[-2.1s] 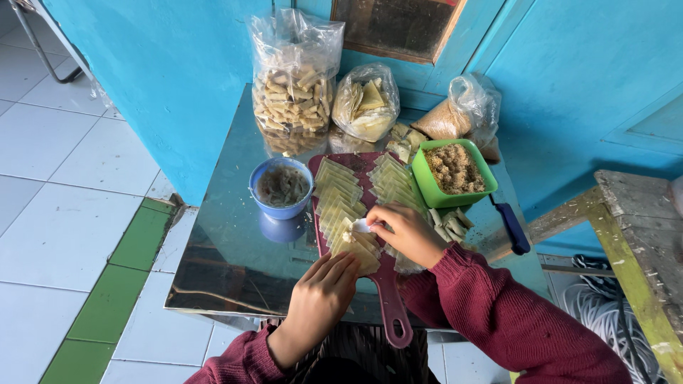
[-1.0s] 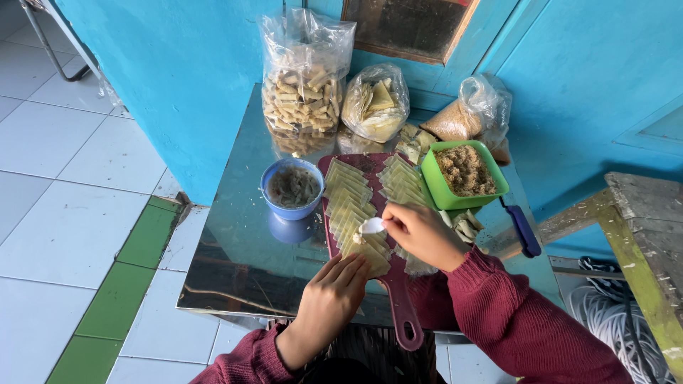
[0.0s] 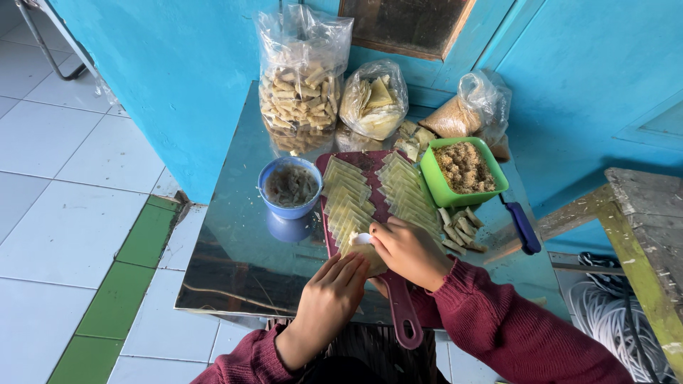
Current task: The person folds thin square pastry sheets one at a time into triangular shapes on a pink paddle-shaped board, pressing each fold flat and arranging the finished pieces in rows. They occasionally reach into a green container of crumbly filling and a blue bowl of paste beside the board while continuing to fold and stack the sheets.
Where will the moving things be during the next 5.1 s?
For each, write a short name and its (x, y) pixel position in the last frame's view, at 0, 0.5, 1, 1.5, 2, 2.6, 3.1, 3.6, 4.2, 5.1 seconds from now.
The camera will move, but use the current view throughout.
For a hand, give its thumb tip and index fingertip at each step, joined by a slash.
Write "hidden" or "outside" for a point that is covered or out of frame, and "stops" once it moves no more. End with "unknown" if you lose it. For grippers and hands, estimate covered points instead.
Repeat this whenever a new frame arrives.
small white plastic spoon: (364, 238) (359, 224) (364, 206) (367, 222) (382, 216) (369, 227) (361, 221) (355, 211) (355, 197) (359, 210)
right hand: (374, 240)/(378, 235) (381, 233)/(377, 228) (376, 210)/(380, 210) (376, 218)/(381, 217) (393, 214)/(399, 213) (389, 225)/(386, 221) (385, 224)/(378, 221) (380, 216)/(370, 210) (368, 201)/(371, 201) (367, 208)/(371, 205)

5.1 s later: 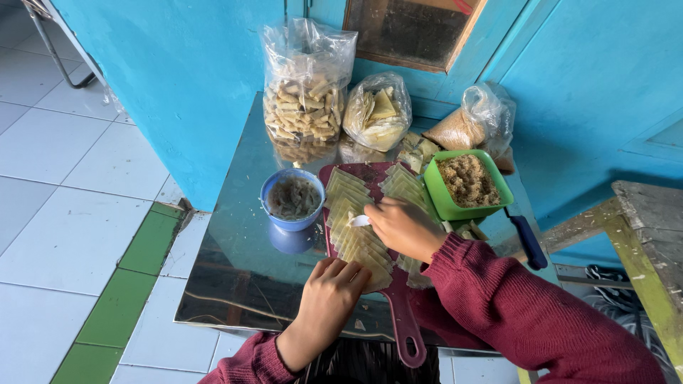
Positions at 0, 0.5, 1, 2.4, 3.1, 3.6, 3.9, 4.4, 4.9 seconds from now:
small white plastic spoon: (362, 221) (356, 205) (354, 190) (355, 196) (350, 196) (356, 194) (358, 198) (348, 175) (355, 185)
blue bowl of paste: (293, 199) (293, 199) (293, 199) (292, 196) (274, 187) stops
left hand: (359, 287)/(363, 277) (360, 287)/(364, 278) (359, 288)/(365, 276) (325, 233)/(329, 212) (335, 244)/(344, 224) (337, 240)/(343, 230) (332, 243)/(344, 229) (333, 242)/(342, 229) (341, 234)/(344, 224)
right hand: (370, 219)/(374, 216) (374, 206)/(368, 200) (366, 190)/(368, 190) (358, 193)/(361, 189) (359, 196)/(362, 192) (363, 188)/(367, 189) (370, 194)/(371, 192) (359, 177)/(361, 175) (367, 181)/(369, 178)

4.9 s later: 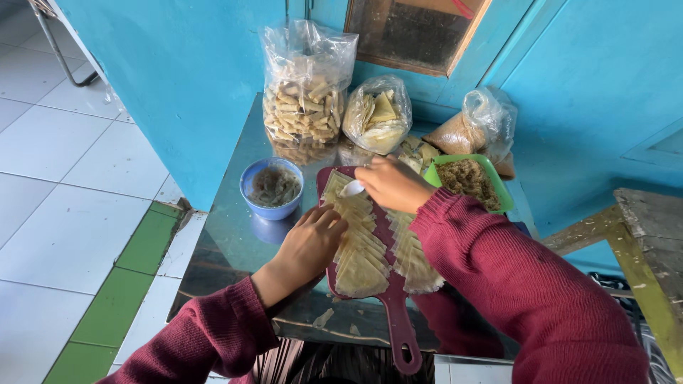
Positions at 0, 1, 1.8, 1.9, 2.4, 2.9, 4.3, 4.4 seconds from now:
small white plastic spoon: (354, 188) (358, 179) (345, 178) (344, 178) (341, 178) (342, 176) (344, 165) (345, 171)
right hand: (366, 184)/(368, 181) (362, 173)/(364, 172) (360, 175)/(357, 174) (360, 176)/(356, 174) (354, 176)/(350, 172) (355, 173)/(351, 171) (350, 161)/(354, 159) (347, 164)/(351, 164)

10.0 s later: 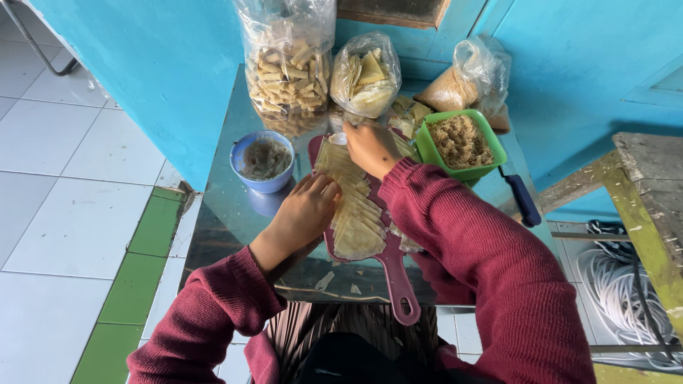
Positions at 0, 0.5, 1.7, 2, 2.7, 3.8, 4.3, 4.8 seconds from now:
small white plastic spoon: (338, 139) (338, 137) (340, 155) (336, 122) (344, 163) (357, 180) (364, 200) (395, 189)
left hand: (337, 203)/(337, 193) (336, 201)/(336, 193) (328, 205)/(336, 193) (329, 204)/(336, 194) (329, 211)/(337, 199) (350, 231)/(336, 196) (352, 238)/(335, 195) (353, 237)/(322, 194)
right hand: (346, 137)/(348, 132) (344, 132)/(347, 128) (350, 154)/(348, 149) (347, 130)/(342, 123) (357, 165)/(354, 159) (375, 186)/(372, 182) (378, 205)/(379, 202) (407, 190)/(409, 188)

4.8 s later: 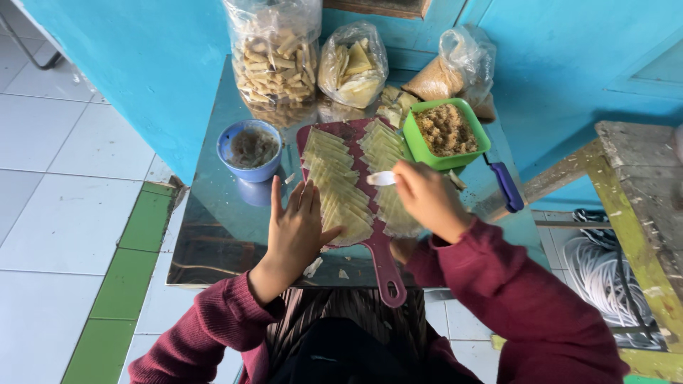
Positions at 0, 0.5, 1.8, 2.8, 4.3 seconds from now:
small white plastic spoon: (384, 178) (402, 198) (403, 195) (412, 188) (397, 181)
left hand: (344, 227)/(312, 184) (401, 263)/(399, 224) stops
right hand: (396, 179)/(398, 178) (411, 194)/(414, 194) (413, 195)/(418, 197) (422, 181)/(429, 185) (408, 180)/(414, 184)

